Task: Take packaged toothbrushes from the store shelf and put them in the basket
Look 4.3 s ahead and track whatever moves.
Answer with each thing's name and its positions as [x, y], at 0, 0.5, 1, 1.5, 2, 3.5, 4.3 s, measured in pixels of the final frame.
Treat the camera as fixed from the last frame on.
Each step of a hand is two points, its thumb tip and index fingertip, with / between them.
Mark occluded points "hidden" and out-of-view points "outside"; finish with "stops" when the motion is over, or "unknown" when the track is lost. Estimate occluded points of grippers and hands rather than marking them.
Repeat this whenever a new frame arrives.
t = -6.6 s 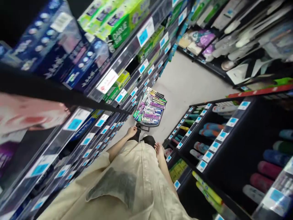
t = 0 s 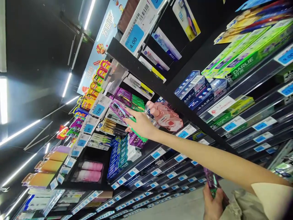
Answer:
purple and green toothbrush pack: [128, 120] [127, 108] [130, 103] stops
purple and green toothbrush pack: hidden hidden [203, 174] [173, 168] [157, 162] [134, 128] [129, 125]
right hand: [121, 119]/[119, 109] [120, 109]/[121, 102] [124, 132]/[117, 121] [141, 144]/[137, 143] [142, 146]/[142, 145] [147, 143]/[149, 146] [137, 142]/[138, 145]

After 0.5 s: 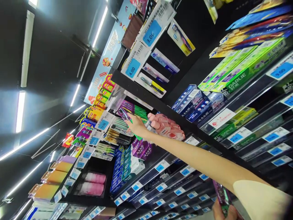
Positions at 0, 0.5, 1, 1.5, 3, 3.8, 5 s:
purple and green toothbrush pack: [130, 120] [133, 115] [133, 115] [133, 115] [133, 115] [133, 115] hidden
purple and green toothbrush pack: hidden [213, 192] [177, 183] [160, 177] [135, 141] [131, 138] hidden
right hand: [123, 121]/[124, 114] [126, 145]/[119, 135] [143, 157]/[139, 156] [144, 159]/[144, 157] [149, 156]/[151, 159] [138, 155]/[140, 158] [167, 194]/[164, 192]

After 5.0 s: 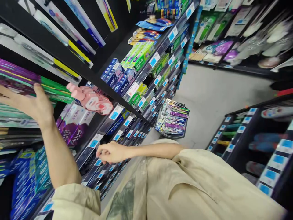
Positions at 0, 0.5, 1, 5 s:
right hand: [101, 159]/[98, 159] [124, 166]/[120, 163] [164, 136]/[163, 135] [135, 175]/[139, 173]

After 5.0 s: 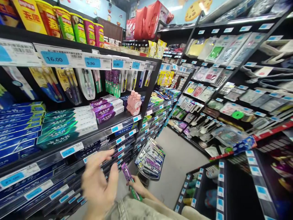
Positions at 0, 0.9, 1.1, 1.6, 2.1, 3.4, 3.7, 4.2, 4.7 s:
purple and green toothbrush pack: [131, 182] [126, 147] [119, 145] [119, 144] [127, 104] [131, 88] [128, 84] [124, 82] hidden
right hand: [126, 182]/[130, 182] [126, 143]/[120, 143] [116, 150]/[119, 142] [119, 143]/[114, 148] [129, 106]/[128, 106] [132, 90]/[130, 91] [128, 85]/[125, 88] [123, 85]/[124, 82] [128, 106]/[128, 99]

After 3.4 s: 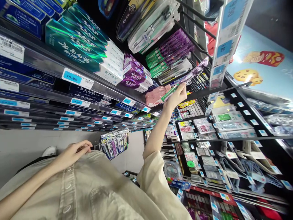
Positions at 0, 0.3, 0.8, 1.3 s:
purple and green toothbrush pack: [185, 81] [180, 73] [172, 67] hidden
left hand: [91, 147]/[92, 148] [90, 146]/[91, 147] [86, 143]/[86, 145] [91, 144]/[91, 146]
right hand: [186, 83]/[176, 82] [182, 75]/[171, 74] [170, 69]/[171, 67] [160, 92]/[165, 87]

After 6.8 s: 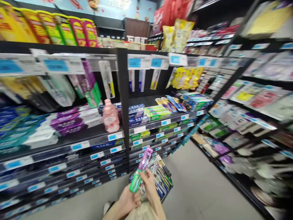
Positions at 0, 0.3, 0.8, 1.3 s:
purple and green toothbrush pack: [141, 170] [139, 168] [138, 168] [120, 181]
left hand: [136, 182]/[139, 190] [131, 172]/[137, 182] [134, 175]/[135, 177] [118, 163]/[118, 161]
right hand: [140, 172]/[140, 171] [136, 172]/[140, 175] [134, 173]/[137, 174] [120, 187]/[123, 190]

